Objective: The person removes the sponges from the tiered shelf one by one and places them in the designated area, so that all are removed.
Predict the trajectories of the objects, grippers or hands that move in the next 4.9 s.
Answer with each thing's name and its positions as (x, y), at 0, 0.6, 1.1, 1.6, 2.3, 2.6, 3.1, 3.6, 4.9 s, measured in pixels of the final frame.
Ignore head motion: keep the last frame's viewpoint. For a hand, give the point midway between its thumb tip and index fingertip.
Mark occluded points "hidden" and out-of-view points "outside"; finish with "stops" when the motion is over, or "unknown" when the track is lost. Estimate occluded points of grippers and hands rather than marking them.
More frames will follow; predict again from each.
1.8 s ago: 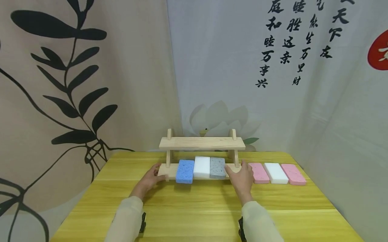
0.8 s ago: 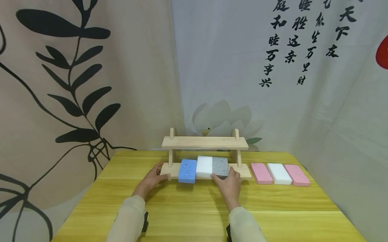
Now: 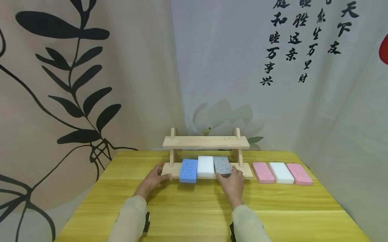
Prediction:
gray speckled sponge: (222, 165) (223, 166) (228, 167) (243, 170) (269, 179) (275, 187) (275, 193) (275, 195) (273, 195)
right hand: (222, 170) (223, 171) (227, 172) (243, 175) (268, 185) (274, 192) (274, 198) (273, 199) (272, 190)

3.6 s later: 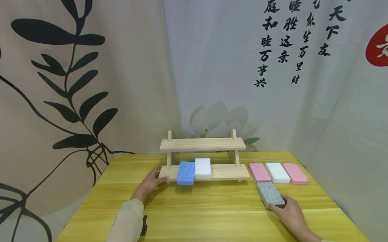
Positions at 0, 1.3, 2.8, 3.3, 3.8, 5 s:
right hand: (270, 199) (269, 190) (233, 172) (223, 168) (212, 168) (197, 171)

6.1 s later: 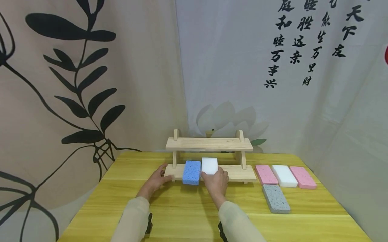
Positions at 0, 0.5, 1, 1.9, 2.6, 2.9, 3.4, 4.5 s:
white sponge: (210, 166) (210, 166) (213, 165) (224, 171) (241, 173) (246, 174) (261, 177) (293, 186)
right hand: (205, 171) (205, 171) (209, 171) (222, 175) (239, 177) (245, 177) (260, 179) (291, 189)

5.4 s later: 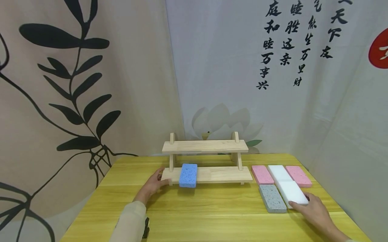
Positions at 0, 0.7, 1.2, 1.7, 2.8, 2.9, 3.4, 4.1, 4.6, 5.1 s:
right hand: (292, 197) (292, 199) (295, 198) (295, 191) (272, 178) (268, 177) (241, 172) (209, 170) (194, 174) (185, 177)

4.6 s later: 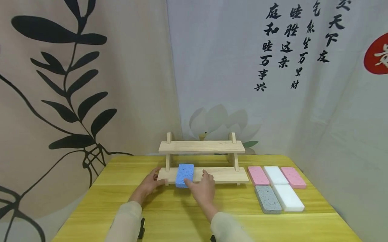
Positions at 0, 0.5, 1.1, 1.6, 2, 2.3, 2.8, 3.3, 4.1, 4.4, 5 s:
blue sponge: (185, 175) (185, 174) (185, 174) (185, 174) (187, 174) (191, 174) (200, 174) (210, 172) (228, 174) (238, 174) (255, 175)
right hand: (191, 174) (182, 177) (181, 178) (181, 179) (183, 179) (188, 178) (198, 178) (209, 175) (228, 177) (239, 177) (256, 177)

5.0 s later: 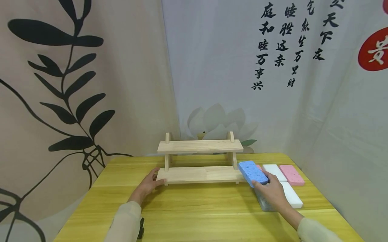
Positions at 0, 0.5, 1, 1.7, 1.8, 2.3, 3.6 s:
blue sponge: (253, 173) (265, 173) (279, 173) (299, 178) (301, 179) (307, 184) hidden
right hand: (254, 175) (265, 176) (280, 177) (301, 181) (302, 182) (308, 186) unknown

